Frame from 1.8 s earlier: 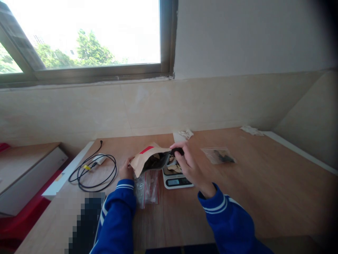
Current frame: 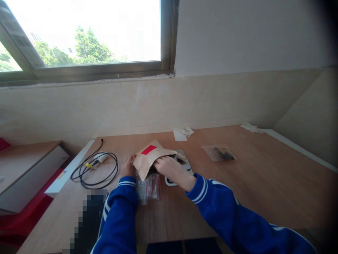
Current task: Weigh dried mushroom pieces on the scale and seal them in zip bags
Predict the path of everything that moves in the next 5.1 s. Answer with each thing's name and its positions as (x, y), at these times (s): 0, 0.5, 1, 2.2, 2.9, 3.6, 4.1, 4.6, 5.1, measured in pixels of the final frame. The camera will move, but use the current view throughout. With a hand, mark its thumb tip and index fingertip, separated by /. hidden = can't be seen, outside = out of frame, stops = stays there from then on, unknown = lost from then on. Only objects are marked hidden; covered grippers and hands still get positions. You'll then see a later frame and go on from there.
right hand: (157, 164)/(149, 164) (175, 151)/(174, 151) (184, 147)/(183, 150) (205, 157)/(202, 157) (206, 158)/(202, 158) (205, 158)/(202, 158) (204, 159)/(201, 158) stops

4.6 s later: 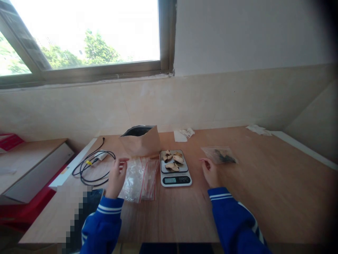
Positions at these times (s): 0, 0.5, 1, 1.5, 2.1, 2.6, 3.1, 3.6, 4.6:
clear zip bag with red seal: (143, 179) (143, 179) (141, 180) (151, 171) (157, 171) (156, 172) (157, 170) (149, 169) (152, 169)
large pale dried mushroom pieces: (173, 166) (173, 166) (173, 166) (173, 166) (173, 166) (172, 166) (172, 165) (171, 165) (164, 151)
left hand: (127, 163)/(129, 161) (138, 179)/(139, 174) (145, 182)/(145, 180) (158, 181)/(158, 184) (162, 179)/(161, 167) (137, 168)/(141, 168) (158, 172)/(148, 158) (147, 166)/(144, 157) (150, 165)/(147, 156)
right hand: (202, 161)/(200, 160) (201, 162)/(198, 161) (200, 164)/(197, 163) (172, 182)/(168, 178) (167, 176)/(161, 175) (173, 163)/(173, 167) (163, 161)/(162, 164) (177, 170)/(172, 163) (170, 152)/(165, 146)

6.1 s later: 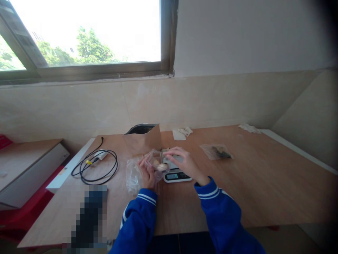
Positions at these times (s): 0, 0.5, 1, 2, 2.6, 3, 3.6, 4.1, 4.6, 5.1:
clear zip bag with red seal: hidden hidden (153, 164) (152, 163) (153, 166) (155, 163) (173, 173) (177, 177) (178, 179) (179, 181)
large pale dried mushroom pieces: hidden hidden (155, 171) (153, 170) (152, 170) (155, 171) (179, 178) (183, 181) (184, 183) (189, 185)
tan dried mushroom piece: hidden (178, 154) (160, 148) (156, 160) hidden hidden hidden hidden hidden hidden
small dried mushroom pieces: (170, 151) (170, 151) (170, 149) (169, 146) (150, 156) (150, 158) (169, 177) (173, 182) (173, 183) (175, 186)
right hand: (172, 153)/(167, 151) (179, 156)/(176, 152) (162, 150)/(160, 144) (165, 150)/(168, 143) (151, 157)/(146, 158) (159, 167)/(166, 151) (184, 165)/(176, 161) (193, 164)/(182, 167) (197, 166)/(188, 171) (195, 171)/(190, 172)

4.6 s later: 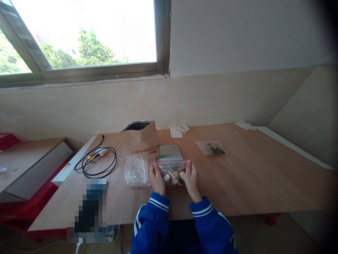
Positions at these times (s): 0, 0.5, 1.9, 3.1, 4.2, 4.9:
clear zip bag with red seal: (172, 173) (173, 175) (176, 175) stops
large pale dried mushroom pieces: (177, 176) (182, 179) (186, 178) stops
small dried mushroom pieces: (168, 176) (170, 179) (173, 179) stops
left hand: (156, 163)/(161, 169) (158, 164)/(162, 169) (160, 166)/(161, 167) (162, 167)/(161, 169) (165, 168)/(164, 170) (167, 170)/(166, 171)
right hand: (190, 161)/(182, 166) (188, 166)/(185, 167) (194, 165)/(189, 166) (193, 166)/(190, 166) (191, 168)/(190, 168) (189, 169)/(188, 166)

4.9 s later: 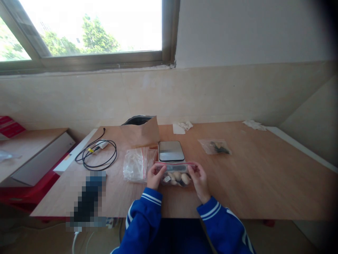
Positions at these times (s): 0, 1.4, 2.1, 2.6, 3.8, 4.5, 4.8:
large pale dried mushroom pieces: (185, 178) (183, 178) (185, 179) (184, 180) (182, 182) stops
left hand: (166, 167)/(165, 167) (166, 167)/(165, 168) (167, 168)/(167, 167) (170, 169)/(169, 168) (171, 170)/(169, 170) (173, 172)/(171, 172) (173, 172)/(170, 172)
right hand: (189, 167)/(188, 164) (186, 168)/(183, 166) (186, 168)/(184, 167) (183, 169)/(182, 168) (179, 171)/(178, 171) (176, 172)/(175, 172) (175, 172)/(174, 171)

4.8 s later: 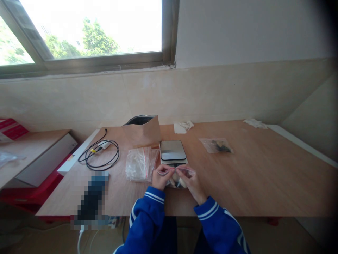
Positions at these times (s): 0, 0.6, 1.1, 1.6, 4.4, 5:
brown kraft paper pouch: (142, 131) (142, 131) (142, 131) (142, 131) (150, 145) (146, 136)
clear zip bag with red seal: (176, 177) (174, 176) (177, 173) (226, 157) (222, 154) (222, 154)
large pale dried mushroom pieces: (182, 181) (181, 181) (187, 177) (236, 159) (231, 156) (231, 156)
small dried mushroom pieces: hidden (169, 180) (173, 179) (223, 163) (219, 157) (219, 157)
dark dried mushroom slice: hidden hidden hidden hidden (160, 144) (171, 147)
left hand: (176, 170)/(172, 171) (167, 164)/(170, 170) (159, 158)/(171, 164) (137, 150)/(137, 146) (137, 150)/(136, 146) (136, 150)/(134, 145)
right hand: (177, 170)/(176, 170) (177, 170)/(174, 170) (193, 162)/(188, 172) (239, 142)/(237, 153) (164, 151)/(160, 145) (171, 151)/(168, 144)

